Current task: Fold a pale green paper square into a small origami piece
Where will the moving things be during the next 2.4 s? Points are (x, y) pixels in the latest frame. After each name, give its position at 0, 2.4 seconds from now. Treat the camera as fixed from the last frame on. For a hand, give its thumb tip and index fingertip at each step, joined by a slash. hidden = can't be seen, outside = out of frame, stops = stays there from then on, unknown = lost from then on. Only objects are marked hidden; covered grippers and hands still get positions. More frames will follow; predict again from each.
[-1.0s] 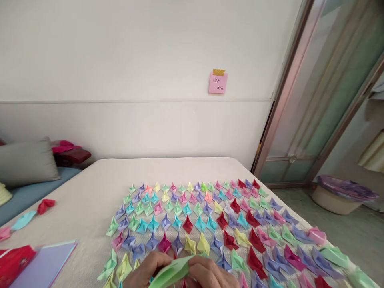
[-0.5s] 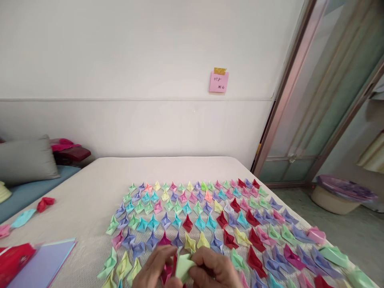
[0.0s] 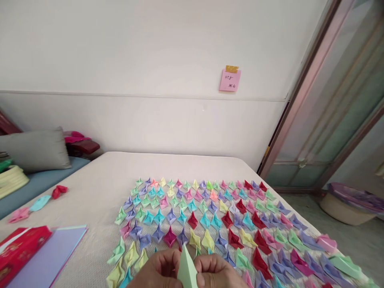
pale green folded origami paper: (187, 270) (189, 261)
left hand: (180, 287)/(186, 272) (179, 263)/(180, 263)
right hand: (196, 278)/(194, 282) (197, 275)/(188, 260)

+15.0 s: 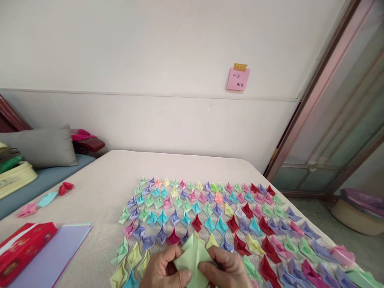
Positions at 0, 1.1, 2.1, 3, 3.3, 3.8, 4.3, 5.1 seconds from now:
pale green folded origami paper: (194, 260) (194, 264) (193, 265) (191, 264) (191, 265) (191, 265) (189, 257) (187, 254)
left hand: (192, 272)/(187, 273) (188, 259)/(193, 260) (185, 267)/(187, 274) (182, 265)/(182, 279) (179, 264)/(180, 277) (178, 269)/(181, 277) (191, 273)/(179, 272) (190, 264)/(175, 269)
right hand: (198, 262)/(199, 271) (201, 259)/(198, 260) (201, 268)/(199, 273) (202, 283)/(198, 278) (198, 278)/(198, 272) (202, 281)/(199, 278) (201, 269)/(197, 260) (206, 249)/(201, 255)

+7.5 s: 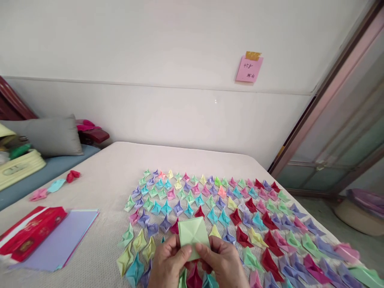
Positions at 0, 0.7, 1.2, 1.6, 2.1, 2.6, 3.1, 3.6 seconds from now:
pale green folded origami paper: (193, 238) (197, 265) (196, 256) (202, 255) (209, 252) (197, 248) (194, 253) (197, 261)
left hand: (195, 241)/(196, 247) (190, 254)/(184, 260) (193, 246)/(182, 218) (195, 241)/(190, 252) (188, 255)/(191, 235) (190, 241)/(182, 258) (195, 249)/(197, 251) (188, 246)/(192, 255)
right hand: (196, 240)/(202, 257) (198, 251)/(199, 227) (200, 248)/(202, 230) (198, 246)/(202, 230) (205, 242)/(210, 229) (207, 245)/(204, 229) (198, 252)/(202, 259) (209, 251)/(206, 255)

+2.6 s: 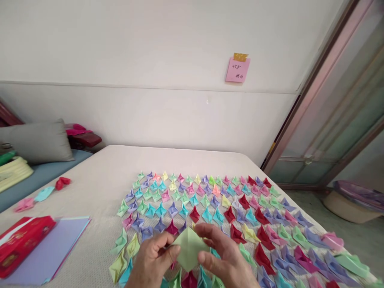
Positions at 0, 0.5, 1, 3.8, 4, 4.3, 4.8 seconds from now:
pale green folded origami paper: (189, 248) (186, 253) (188, 261) (183, 258) (182, 247) (180, 244) (180, 241)
left hand: (181, 242)/(174, 259) (187, 249)/(190, 251) (179, 247)/(183, 255) (173, 235)/(177, 250) (196, 257)/(196, 255) (189, 250)/(190, 244) (184, 242)/(186, 239)
right hand: (198, 245)/(196, 228) (189, 252)/(194, 258) (199, 250)/(197, 254) (187, 246)/(190, 263) (187, 244)/(191, 258) (189, 243)/(193, 260) (195, 236)/(199, 257)

